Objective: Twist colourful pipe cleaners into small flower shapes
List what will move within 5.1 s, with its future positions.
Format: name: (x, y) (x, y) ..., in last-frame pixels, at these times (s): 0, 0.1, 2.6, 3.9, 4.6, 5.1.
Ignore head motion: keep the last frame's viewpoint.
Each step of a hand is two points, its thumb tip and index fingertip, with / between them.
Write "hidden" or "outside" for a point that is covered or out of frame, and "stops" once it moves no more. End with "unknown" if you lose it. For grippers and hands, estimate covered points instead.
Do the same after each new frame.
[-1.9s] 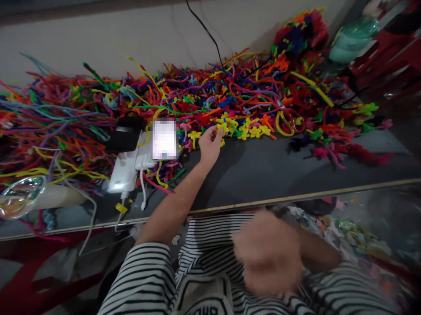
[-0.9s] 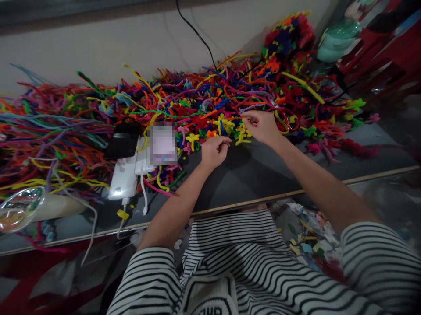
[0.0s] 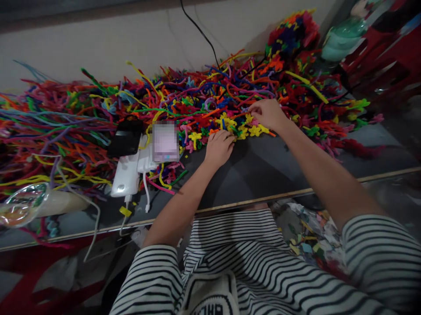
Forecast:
blue pipe cleaner: hidden hidden hidden (261, 48) (243, 81) (233, 99)
left hand: (233, 144)/(237, 140) (234, 142)/(237, 137) (233, 141)/(236, 139) (200, 126)/(180, 114) (203, 124)/(184, 113) (214, 132)/(213, 144)

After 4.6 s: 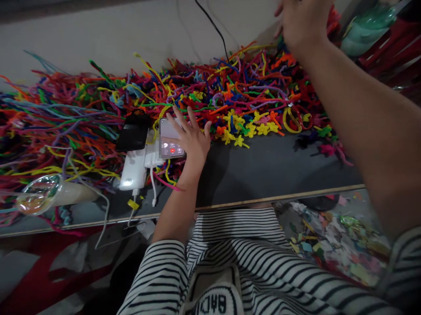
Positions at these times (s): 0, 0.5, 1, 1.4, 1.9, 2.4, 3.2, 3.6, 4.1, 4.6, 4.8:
blue pipe cleaner: (254, 77) (242, 95) (247, 112) (253, 116) (237, 135) (241, 131) (239, 133) stops
left hand: (211, 120)/(192, 109) (221, 129)/(219, 141) (233, 131)/(228, 127) (233, 129)/(233, 138) (235, 127)/(234, 140) (242, 134)/(241, 135) (238, 131)/(240, 127) (233, 135)/(238, 132) (234, 133)/(236, 133) (238, 137)/(235, 130) (238, 138)/(236, 132)

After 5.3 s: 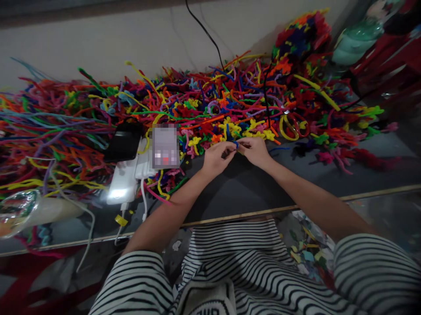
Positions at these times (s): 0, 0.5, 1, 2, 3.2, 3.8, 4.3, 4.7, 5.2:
left hand: (234, 150)/(235, 148) (234, 146)/(229, 139) (234, 147)/(231, 141) (236, 148)/(233, 145) (238, 159)/(242, 160) (226, 146)/(230, 141) (233, 153)/(238, 148) (233, 147)/(229, 146) (234, 148)/(233, 147)
right hand: (233, 145)/(232, 148) (232, 146)/(233, 151) (233, 146)/(229, 148) (235, 138)/(233, 139) (232, 141)/(233, 144) (232, 145)/(230, 150) (233, 141)/(232, 145) (233, 141)/(233, 145) (230, 146)/(230, 150)

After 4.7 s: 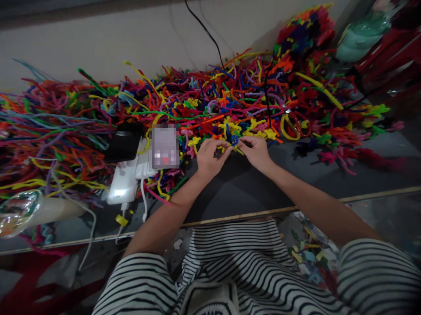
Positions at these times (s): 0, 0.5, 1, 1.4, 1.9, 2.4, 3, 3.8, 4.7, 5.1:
blue pipe cleaner: (236, 142) (234, 144) (232, 143) (231, 144) (234, 148) (232, 153) (235, 154) (232, 150) (233, 150) (236, 153)
left hand: (233, 148)/(229, 146) (234, 148)/(232, 147) (229, 146)/(229, 150) (229, 145)/(228, 148) (227, 148)/(235, 143) (224, 155)/(233, 152) (228, 155)/(233, 151) (229, 149)/(230, 149) (234, 148)/(232, 152) (232, 154)/(234, 152)
right hand: (233, 141)/(233, 145) (230, 147)/(230, 150) (232, 145)/(231, 149) (231, 146)/(229, 148) (231, 151)/(236, 154) (231, 155)/(235, 159) (232, 159)/(233, 160) (234, 153)/(233, 156) (234, 151)/(233, 153) (233, 156)/(233, 157)

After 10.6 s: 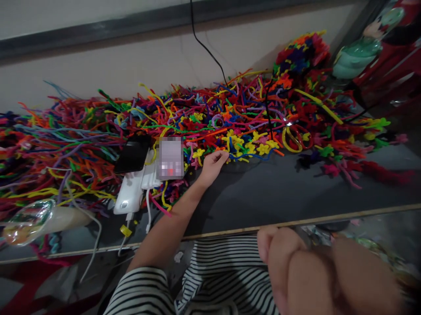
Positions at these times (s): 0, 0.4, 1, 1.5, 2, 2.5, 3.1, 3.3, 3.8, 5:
left hand: (230, 153)/(228, 160) (230, 153)/(228, 160) (227, 151)/(225, 157) (231, 154)/(229, 160) (232, 159)/(230, 165) (229, 157)/(229, 163) (230, 163)/(234, 161) (231, 163)/(233, 164) (229, 160)/(233, 163) (219, 154)/(202, 140)

